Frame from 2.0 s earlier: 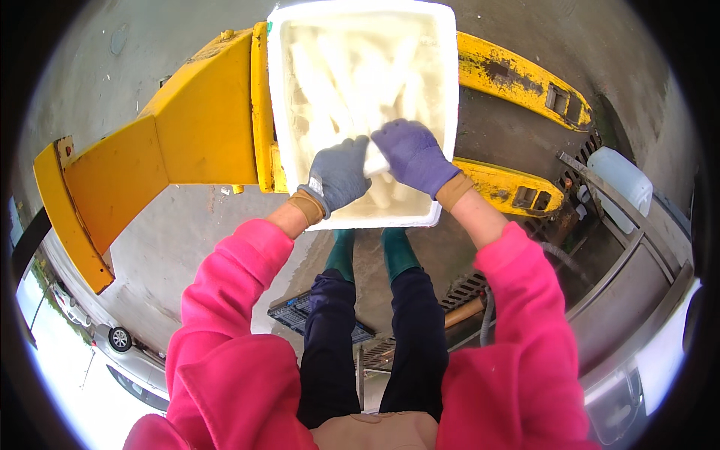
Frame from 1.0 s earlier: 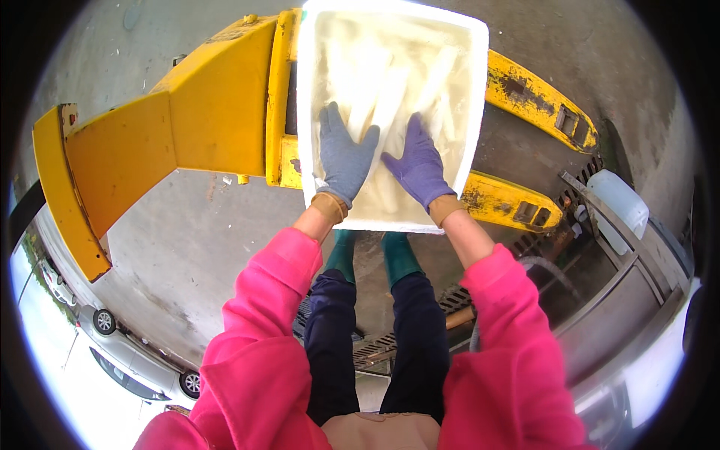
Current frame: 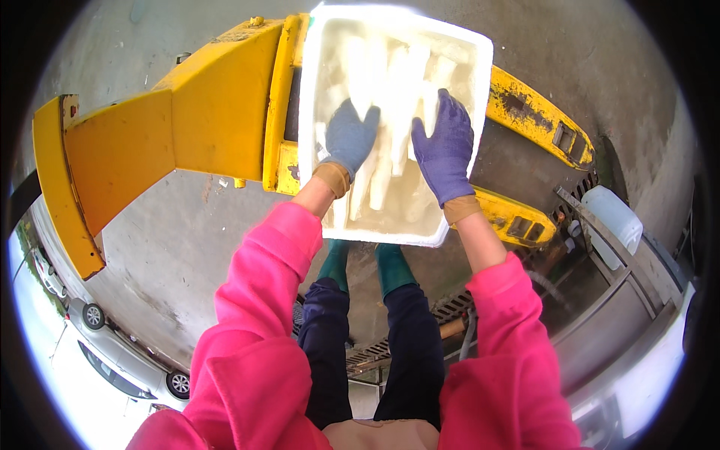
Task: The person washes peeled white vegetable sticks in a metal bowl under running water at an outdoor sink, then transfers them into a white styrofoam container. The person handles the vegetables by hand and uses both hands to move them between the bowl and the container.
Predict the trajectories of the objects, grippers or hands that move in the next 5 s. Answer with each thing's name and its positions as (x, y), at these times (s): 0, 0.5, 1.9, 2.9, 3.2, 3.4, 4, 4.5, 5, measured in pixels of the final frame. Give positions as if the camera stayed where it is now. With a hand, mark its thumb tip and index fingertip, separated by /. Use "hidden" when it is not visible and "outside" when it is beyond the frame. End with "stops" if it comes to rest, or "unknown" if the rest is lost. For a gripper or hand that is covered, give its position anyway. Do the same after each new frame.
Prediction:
peeled white vegetable stick: hidden (427, 140) (391, 123) (378, 218) stops
peeled white vegetable stick: hidden hidden hidden hidden (383, 125) (392, 137) (391, 126) (394, 137) (378, 133)
left hand: (378, 107)/(355, 109) (390, 125)/(402, 91) (391, 102)/(391, 85) (378, 153)/(367, 133) (377, 142)/(368, 121) (386, 149)/(376, 123) (379, 137)/(376, 129) (395, 167)/(386, 182) (348, 205)/(342, 195)
right hand: (415, 114)/(441, 93) (408, 131)/(409, 118) (420, 102)/(411, 85) (387, 69)/(371, 58) (393, 114)/(390, 110) (401, 114)/(401, 111) (429, 118)/(426, 110) (417, 96)/(414, 98) (411, 82)/(393, 74)

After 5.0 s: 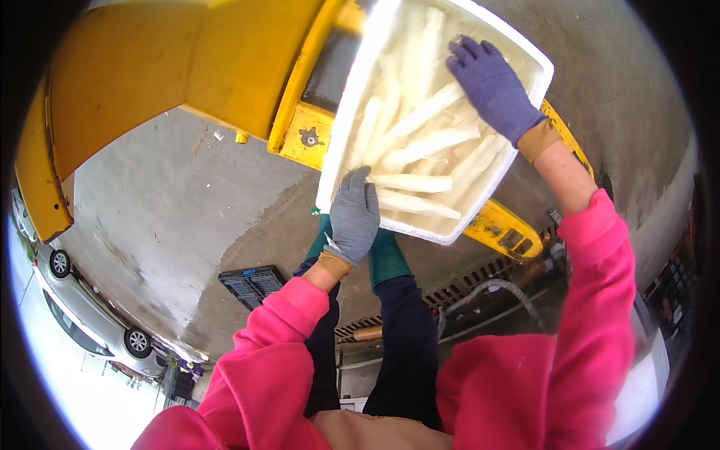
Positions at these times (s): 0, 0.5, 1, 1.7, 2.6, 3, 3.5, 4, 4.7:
peeled white vegetable stick: (367, 128) (373, 135) (413, 133) (452, 102) hidden hidden hidden hidden hidden
peeled white vegetable stick: hidden hidden hidden (402, 103) (426, 121) (421, 160) (436, 181) (465, 181) (465, 181)
small metal peeler: hidden hidden hidden hidden hidden hidden hidden (486, 76) (530, 58)
left hand: (370, 185)/(364, 172) (382, 151)/(369, 135) (415, 161)/(404, 125) (409, 137)/(377, 103) (411, 131)/(432, 103) (379, 180)/(363, 166) (379, 199)/(366, 190) (446, 157)/(433, 126) (456, 151)/(443, 143)
right hand: (468, 77)/(452, 63) (378, 118)/(375, 119) (440, 111)/(434, 111) (471, 145)/(501, 133) (409, 140)/(410, 133) (425, 146)/(423, 142) (476, 93)/(479, 86) (494, 75)/(486, 68) (562, 44)/(531, 58)

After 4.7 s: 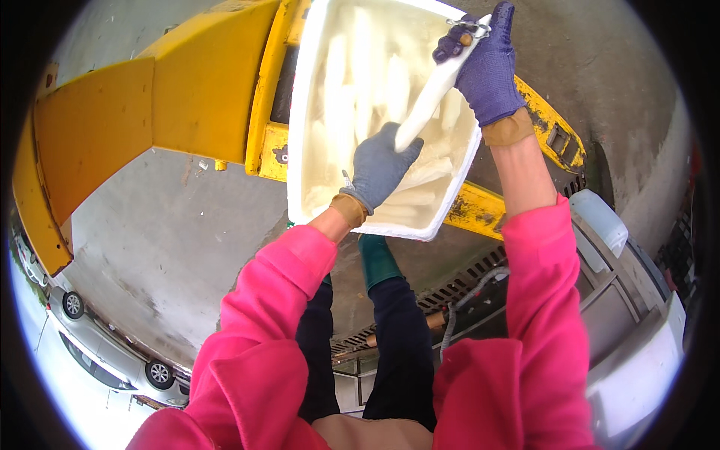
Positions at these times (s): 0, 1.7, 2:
long peeled white vegetable stick: (434, 90) (374, 89) (374, 89)
left hand: (416, 144)/(404, 139) (374, 95)/(338, 74) (391, 68)/(351, 59)
right hand: (500, 7)/(470, 31) (427, 62)/(452, 59) (418, 54)/(416, 56)

